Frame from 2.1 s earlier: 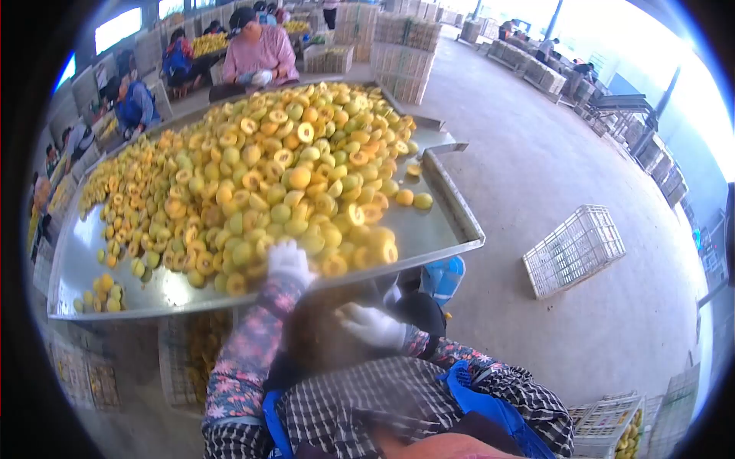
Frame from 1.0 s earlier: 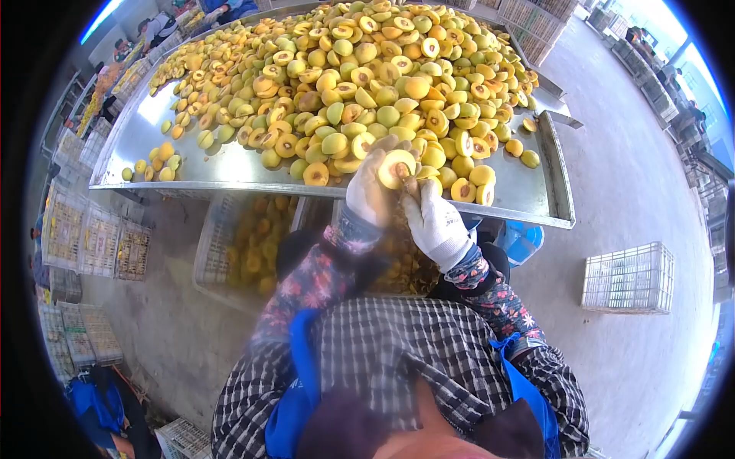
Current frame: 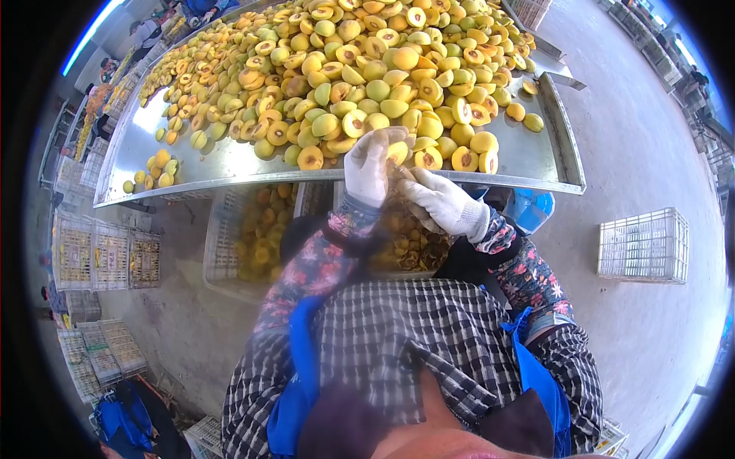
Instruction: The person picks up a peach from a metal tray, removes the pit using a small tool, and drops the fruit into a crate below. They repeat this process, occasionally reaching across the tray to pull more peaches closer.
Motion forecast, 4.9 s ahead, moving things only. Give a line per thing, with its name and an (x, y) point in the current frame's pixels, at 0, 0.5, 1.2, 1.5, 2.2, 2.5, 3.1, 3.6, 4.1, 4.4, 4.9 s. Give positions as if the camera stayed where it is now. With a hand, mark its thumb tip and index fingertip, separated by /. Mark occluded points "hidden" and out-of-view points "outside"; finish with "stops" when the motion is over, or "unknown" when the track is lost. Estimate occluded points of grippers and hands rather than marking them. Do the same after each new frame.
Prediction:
small pitting tool: (401, 173) (407, 184) (413, 228) (419, 224) (411, 141) (395, 173) (397, 190) (396, 195) (406, 209) (410, 228) (428, 231)
yellow peach half: (395, 153) (405, 164) hidden hidden hidden hidden hidden hidden hidden hidden hidden
yellow peach half: hidden hidden hidden (404, 135) (383, 160) (375, 164) (388, 176) (390, 173) (402, 188) (388, 183) hidden
left hand: (380, 132)/(400, 135) (397, 129)/(418, 142) (317, 152)/(307, 135) (404, 151)/(403, 129) (352, 145)/(383, 129) (355, 151)/(370, 135) (383, 167)/(388, 145) (366, 142)/(390, 148) (395, 157)/(410, 168) (380, 150)/(397, 159) (337, 161)/(328, 153)
right hand: (404, 186)/(409, 195) (417, 185)/(406, 206) (424, 243)/(415, 220) (427, 236)/(420, 207) (402, 163)/(415, 142) (396, 188)/(404, 170) (399, 208)/(396, 182) (404, 188)/(393, 207) (410, 216)/(404, 218) (417, 242)/(425, 231) (434, 248)/(432, 241)

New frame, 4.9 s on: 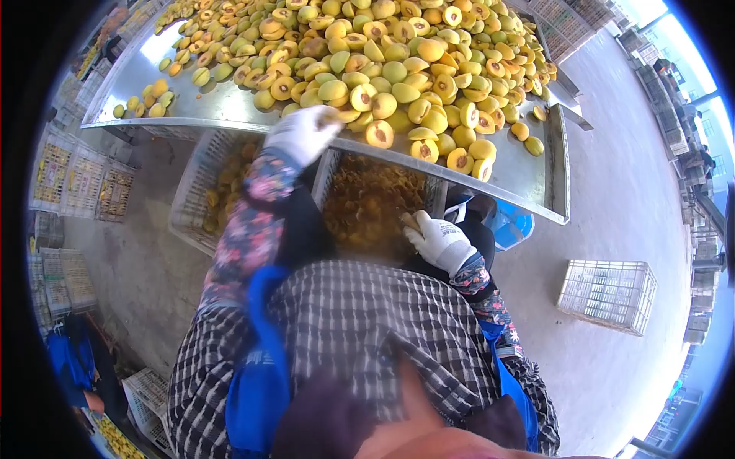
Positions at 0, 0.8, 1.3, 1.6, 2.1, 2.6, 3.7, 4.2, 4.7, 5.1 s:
small pitting tool: (410, 220) (427, 165) (418, 155) (413, 164) (406, 183) (400, 189) (418, 211) (428, 206) (439, 170) (442, 181)
yellow peach half: (379, 134) (402, 132) (407, 134) (409, 140) (399, 162) (404, 170) hidden hidden hidden hidden
yellow peach half: (424, 150) (424, 150) (424, 150) (424, 150) (424, 150) (424, 150) (424, 150) (426, 142) (428, 148) (438, 158)
left hand: (338, 126)/(331, 117) (396, 125)/(413, 111) (380, 108)/(411, 107) (389, 114)/(413, 118) (391, 123)/(411, 154) (404, 124)/(415, 153) (418, 149)/(399, 142) (426, 140)/(415, 118) (415, 131)/(435, 128) (436, 161)/(438, 142)
right hand: (413, 239)/(412, 231) (428, 194)/(429, 179) (413, 174)/(421, 159) (409, 183)/(416, 170) (405, 195)/(404, 183) (408, 190)/(390, 203) (423, 222)/(412, 219) (433, 217)/(425, 213) (435, 188)/(445, 170) (431, 196)/(444, 189)

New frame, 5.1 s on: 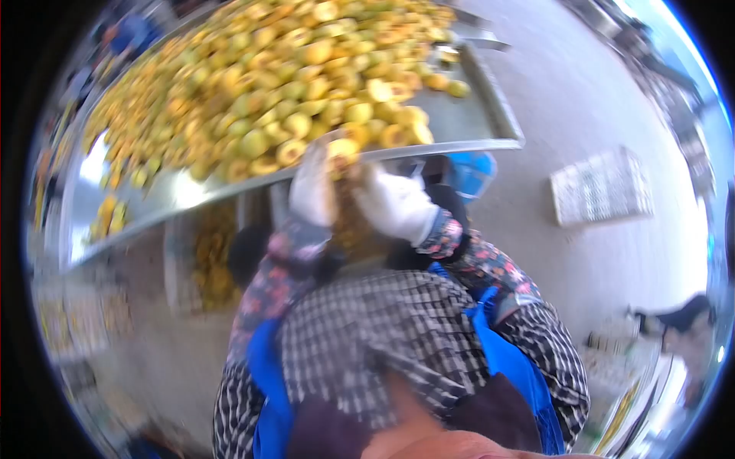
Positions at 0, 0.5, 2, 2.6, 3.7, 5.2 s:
small pitting tool: (358, 172) (361, 194) (345, 233) hidden (317, 188) (350, 230)
yellow peach half: (342, 154) (356, 178) hidden hidden hidden hidden
yellow peach half: (420, 134) (420, 134) (420, 134) (426, 127) (304, 169) (241, 208)
left hand: (337, 159)/(337, 139) (340, 139)/(356, 157) (264, 150)/(253, 133) (431, 126)/(411, 115) (263, 162)/(294, 145) (221, 193)/(225, 186)
right hand: (354, 191)/(364, 178) (366, 211)/(369, 201) (350, 255)/(340, 238) (363, 249)/(358, 233) (324, 208)/(328, 187) (353, 239)/(356, 232)

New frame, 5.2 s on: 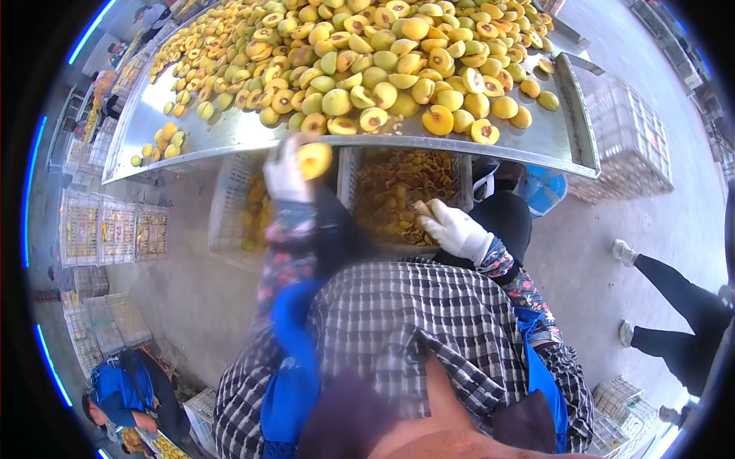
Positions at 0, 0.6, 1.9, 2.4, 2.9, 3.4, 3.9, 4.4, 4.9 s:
small pitting tool: (423, 210) (423, 212) (421, 162) (423, 165) (430, 171) (425, 170) (436, 183) (437, 181) (407, 152)
yellow peach half: (373, 119) hidden (416, 138) (419, 138) (427, 146) (404, 155) hidden hidden hidden
yellow peach half: hidden hidden hidden hidden (375, 120) (375, 120) (375, 120) (377, 111) (395, 139)
left hand: (297, 139)/(303, 134) (447, 119)/(439, 95) (391, 100)/(417, 112) (389, 107)/(419, 115) (409, 105)/(433, 123) (385, 121)/(409, 128) (331, 126)/(317, 118) (382, 113)/(369, 101) (361, 107)/(399, 113)
right hand: (423, 220)/(427, 214) (428, 235)/(424, 220) (419, 182)/(427, 163) (421, 183)/(428, 169) (441, 178)/(426, 198) (429, 193)/(426, 187) (439, 203)/(440, 194) (439, 197)/(437, 194) (409, 174)/(419, 155)

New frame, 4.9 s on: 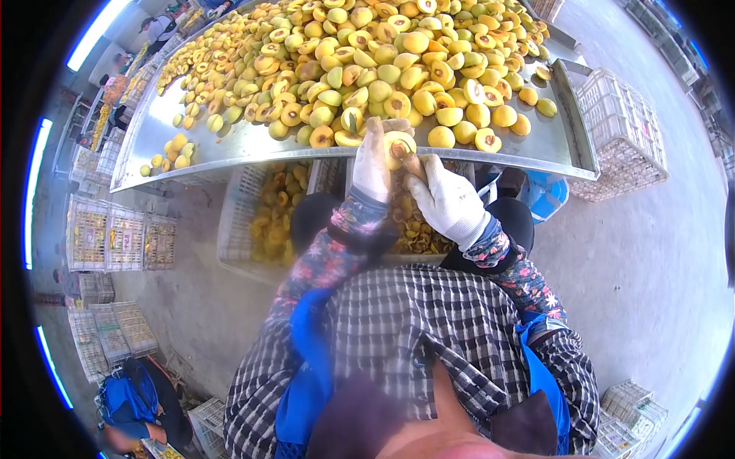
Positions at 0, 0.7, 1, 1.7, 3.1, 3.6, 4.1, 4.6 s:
small pitting tool: (410, 162) (416, 175) (418, 168) (408, 195) (444, 192) (418, 161) (416, 170) (417, 179)
yellow peach half: hidden hidden hidden hidden (375, 126) (405, 144) (412, 148) (413, 161)
left hand: (366, 119)/(402, 125) (398, 135)/(408, 144) (385, 130)/(408, 131) (356, 130)/(385, 140) (359, 112)/(374, 106) (376, 123)/(402, 120) (384, 127)/(411, 130) (389, 123)/(417, 142)
right hand: (412, 182)/(421, 164) (418, 195)/(426, 181) (419, 187)/(421, 185) (427, 194)/(411, 215) (446, 200)/(448, 179) (422, 179)/(429, 157) (420, 189)/(426, 171) (426, 185)/(420, 201)

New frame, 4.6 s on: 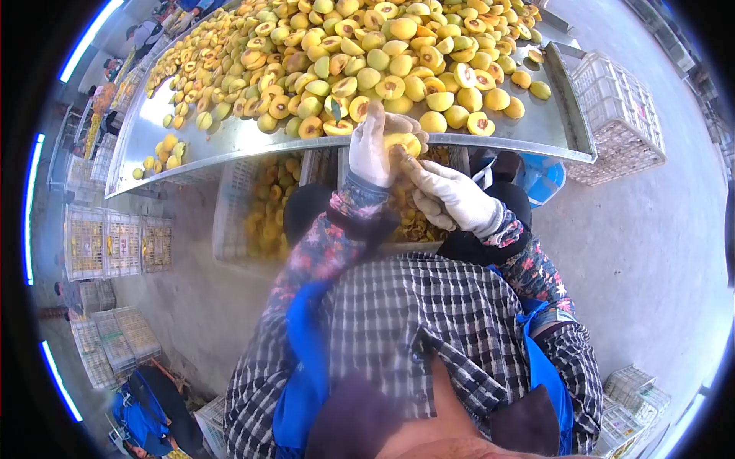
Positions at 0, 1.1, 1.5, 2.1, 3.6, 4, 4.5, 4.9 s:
small pitting tool: (408, 164) (425, 200) (431, 184) (409, 147) (420, 184) (434, 201) (433, 200) (411, 130)
yellow peach half: hidden (363, 109) (372, 109) (390, 131) (414, 162) hidden hidden hidden
yellow peach half: (390, 87) (390, 87) (390, 87) (390, 87) (390, 87) (390, 87) (398, 91) (387, 117)
left hand: (375, 107)/(406, 126) (360, 106)/(355, 91) (375, 103)/(364, 93) (383, 115)/(383, 102) (405, 128)/(413, 135) (299, 139)/(287, 128) (399, 95)/(392, 79) (360, 94)/(391, 92)
right hand: (417, 170)/(411, 186) (434, 215)/(427, 192) (432, 199)/(431, 174) (411, 165)/(420, 144) (431, 179)/(415, 197) (436, 216)/(435, 195) (442, 212)/(433, 194) (418, 154)/(421, 125)

